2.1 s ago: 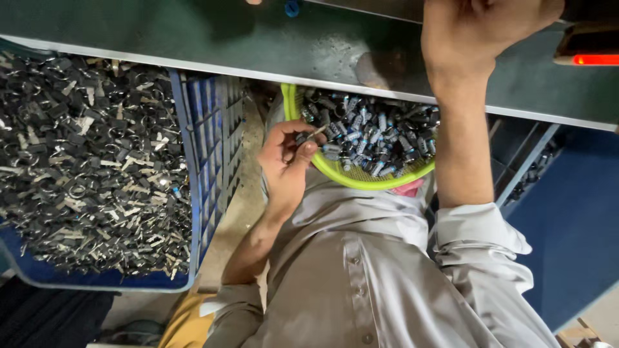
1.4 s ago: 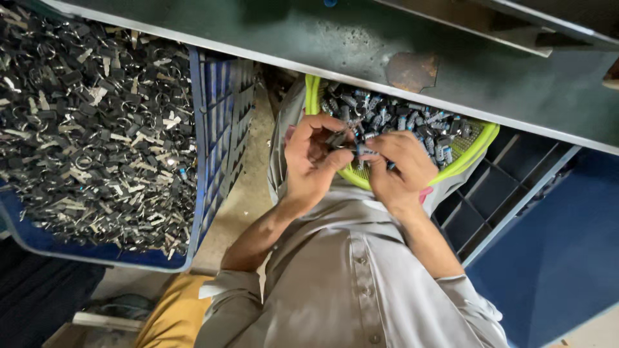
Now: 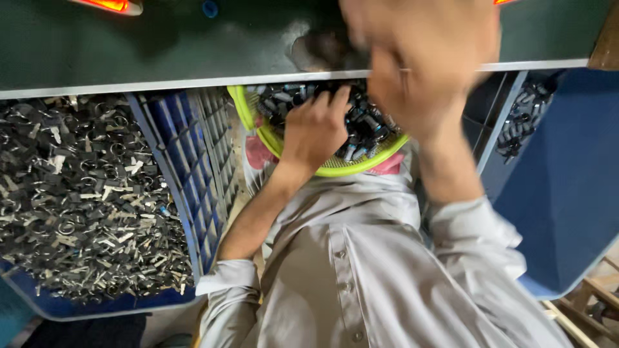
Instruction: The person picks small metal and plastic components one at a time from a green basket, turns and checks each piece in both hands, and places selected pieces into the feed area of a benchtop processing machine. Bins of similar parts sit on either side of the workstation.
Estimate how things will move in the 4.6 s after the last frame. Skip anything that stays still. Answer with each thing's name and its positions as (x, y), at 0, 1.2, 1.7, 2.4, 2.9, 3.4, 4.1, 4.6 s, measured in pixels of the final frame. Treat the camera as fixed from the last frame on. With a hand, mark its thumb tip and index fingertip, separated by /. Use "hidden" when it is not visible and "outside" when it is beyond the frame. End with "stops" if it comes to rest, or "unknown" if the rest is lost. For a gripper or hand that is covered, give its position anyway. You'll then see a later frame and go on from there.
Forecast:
grey lock cylinder with blue end: hidden (330, 128) (381, 17) hidden hidden hidden hidden hidden
left hand: (346, 110)/(348, 95) (310, 137)/(306, 125) (109, 215)/(130, 203) (294, 143)/(296, 138) (290, 165)/(295, 159) (319, 154)/(317, 142) (261, 156)/(276, 152) (253, 163)/(273, 170)
right hand: (384, 12)/(381, 20) (335, 125)/(353, 119) (372, 17)/(407, 10) (343, 115)/(330, 110) (340, 110)/(327, 93) (341, 140)/(361, 131) outside unknown

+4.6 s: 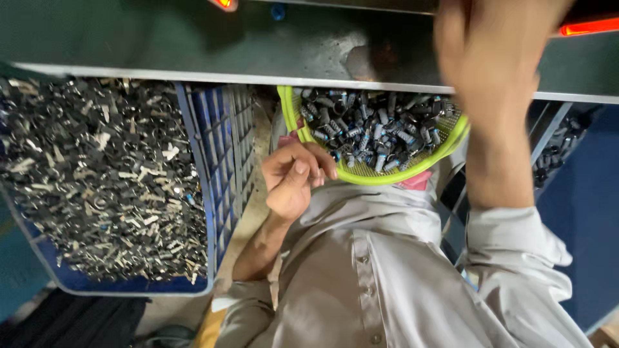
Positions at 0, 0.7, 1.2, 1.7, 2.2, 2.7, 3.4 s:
grey lock cylinder with blue end: hidden hidden hidden hidden (359, 146) (357, 139) outside
left hand: (300, 166)/(314, 175) (333, 159)/(332, 152) (327, 164)/(324, 154) (347, 122)/(338, 113) (350, 151)/(346, 140) (343, 144)/(338, 135) (347, 141)/(330, 120)

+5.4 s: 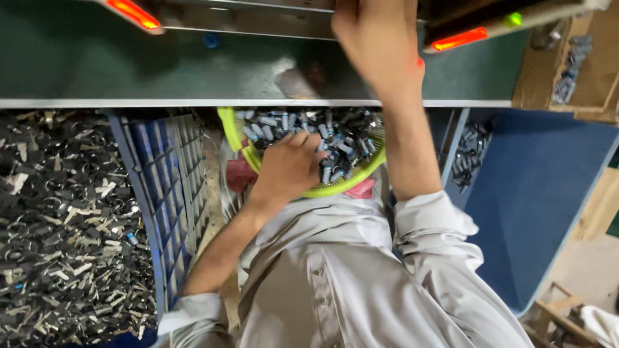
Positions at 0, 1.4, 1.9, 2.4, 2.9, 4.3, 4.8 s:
left hand: (323, 154)/(314, 148) (316, 150)/(308, 137) (278, 159)/(271, 149) (277, 159)/(280, 162) (296, 148)/(290, 141) (268, 147)/(275, 137) (294, 172)/(294, 159)
right hand: (344, 22)/(329, 17) (338, 142)/(334, 139) (354, 74)/(379, 71) (345, 21)/(334, 6) (321, 140)/(323, 133) unknown

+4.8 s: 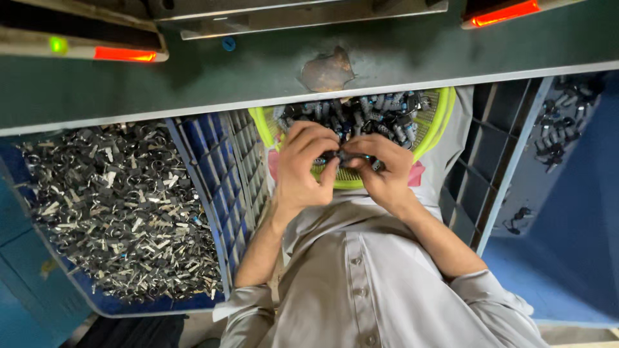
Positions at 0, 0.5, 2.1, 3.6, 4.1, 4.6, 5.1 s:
grey lock cylinder with blue end: (352, 156) (357, 132) hidden hidden hidden hidden hidden
grey lock cylinder with blue end: hidden hidden hidden hidden (332, 145) (337, 111) hidden
black-headed keys on ring: (329, 157) (304, 192) hidden hidden hidden hidden hidden
black-headed keys on ring: hidden hidden hidden hidden (312, 158) (281, 167) hidden
left hand: (330, 163)/(329, 151) (322, 178)/(317, 172) (299, 166)/(296, 163) (328, 166)/(329, 152) (318, 156)/(310, 150) (287, 165)/(282, 159) (268, 180)/(292, 180)
right hand: (350, 156)/(350, 144) (355, 132)/(368, 117) (318, 157)/(323, 142) (356, 47)/(345, 47) (339, 152)/(345, 139) (328, 112)/(349, 92) outside

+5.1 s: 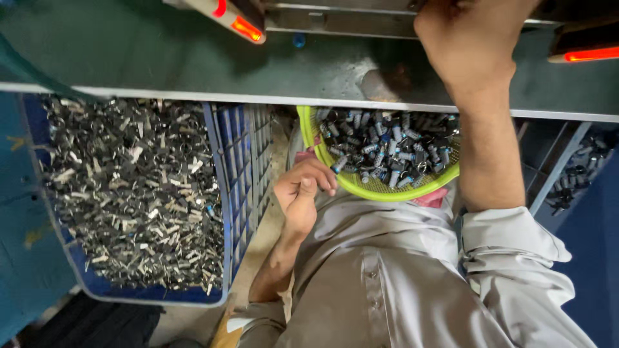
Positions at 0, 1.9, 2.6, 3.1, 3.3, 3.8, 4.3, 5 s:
grey lock cylinder with blue end: hidden hidden (369, 163) (388, 132) hidden hidden hidden hidden
left hand: (308, 179)/(326, 183) (332, 139)/(337, 121) (349, 168)/(354, 162) (324, 164)/(322, 157) (312, 164)/(311, 147) (354, 115)/(360, 101) (342, 111)/(344, 98) (348, 135)/(348, 121)
right hand: (459, 11)/(452, 4) (432, 26)/(428, 20) (369, 165)/(379, 153) (388, 138)/(410, 125) (403, 52)/outside unknown

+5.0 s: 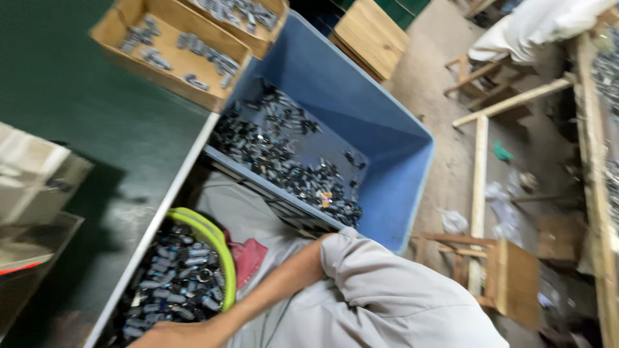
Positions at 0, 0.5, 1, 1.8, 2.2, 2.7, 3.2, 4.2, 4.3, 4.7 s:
grey lock cylinder with blue end: hidden hidden hidden hidden (163, 318) (27, 288) hidden hidden hidden hidden
grey lock cylinder with blue end: hidden hidden hidden hidden hidden hidden hidden (114, 278) (53, 270) outside
left hand: (165, 312)/(152, 308) (183, 310)/(167, 307) (192, 333)/(174, 339) (155, 344)/(139, 342) outside outside outside outside outside outside

